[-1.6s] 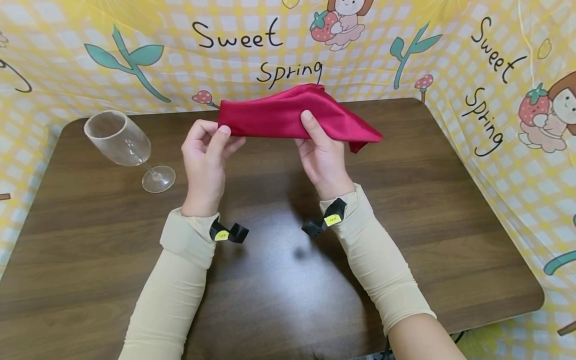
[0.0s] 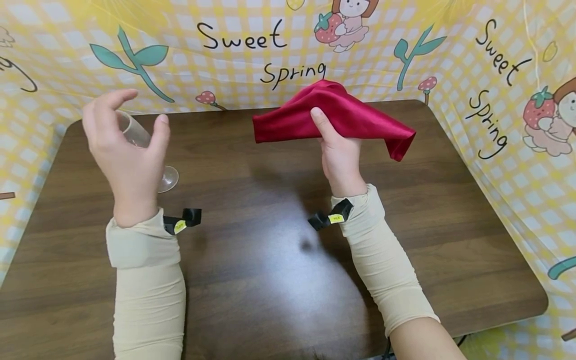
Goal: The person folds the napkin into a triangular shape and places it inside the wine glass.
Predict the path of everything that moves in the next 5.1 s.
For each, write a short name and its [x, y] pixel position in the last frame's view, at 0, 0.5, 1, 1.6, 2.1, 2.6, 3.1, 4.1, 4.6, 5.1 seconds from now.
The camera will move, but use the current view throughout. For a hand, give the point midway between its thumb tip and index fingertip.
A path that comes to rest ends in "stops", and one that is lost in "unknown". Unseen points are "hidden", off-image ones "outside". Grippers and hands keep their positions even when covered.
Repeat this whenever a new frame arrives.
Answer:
red satin napkin: [328, 113] [329, 113] [328, 113] [328, 114] [331, 113] [335, 112] [337, 111] [341, 109] [342, 108] [346, 107]
clear wine glass: [132, 146] [132, 146] [132, 146] [130, 146] [154, 142] [187, 140] [210, 141] [244, 155] [247, 156] [243, 160]
left hand: [144, 105] [115, 106] [114, 116] [125, 122] [150, 118] [185, 118] [210, 123] [245, 139] [249, 142] [242, 147]
right hand: [315, 103] [312, 104] [312, 104] [312, 105] [315, 104] [319, 103] [322, 101] [324, 101] [326, 101] [332, 97]

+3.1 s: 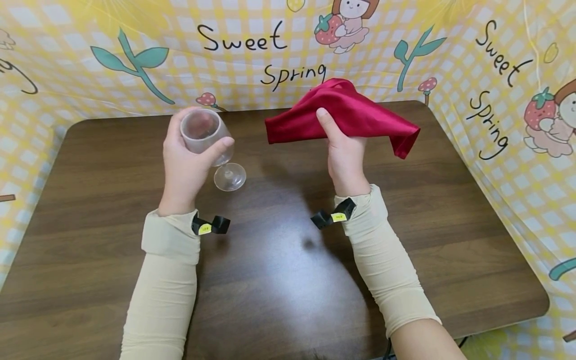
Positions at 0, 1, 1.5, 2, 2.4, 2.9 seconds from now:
red satin napkin: [337, 112] [341, 110] [342, 109] [347, 108] [351, 92] hidden
clear wine glass: [211, 143] [245, 157] [248, 158] [244, 162] [244, 161] hidden
left hand: [210, 125] [245, 140] [249, 143] [243, 149] [239, 152] unknown
right hand: [322, 103] [324, 103] [326, 102] [332, 99] [338, 81] unknown

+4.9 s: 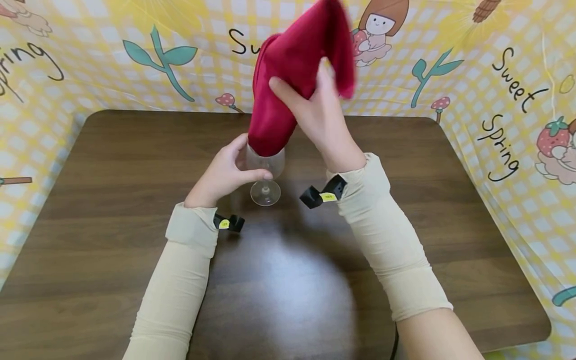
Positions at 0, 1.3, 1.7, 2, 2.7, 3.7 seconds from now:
red satin napkin: [297, 72] [291, 89] [279, 99] [279, 106] [273, 117] hidden
right hand: [269, 74] [264, 116] [259, 125] [259, 132] [260, 136] unknown

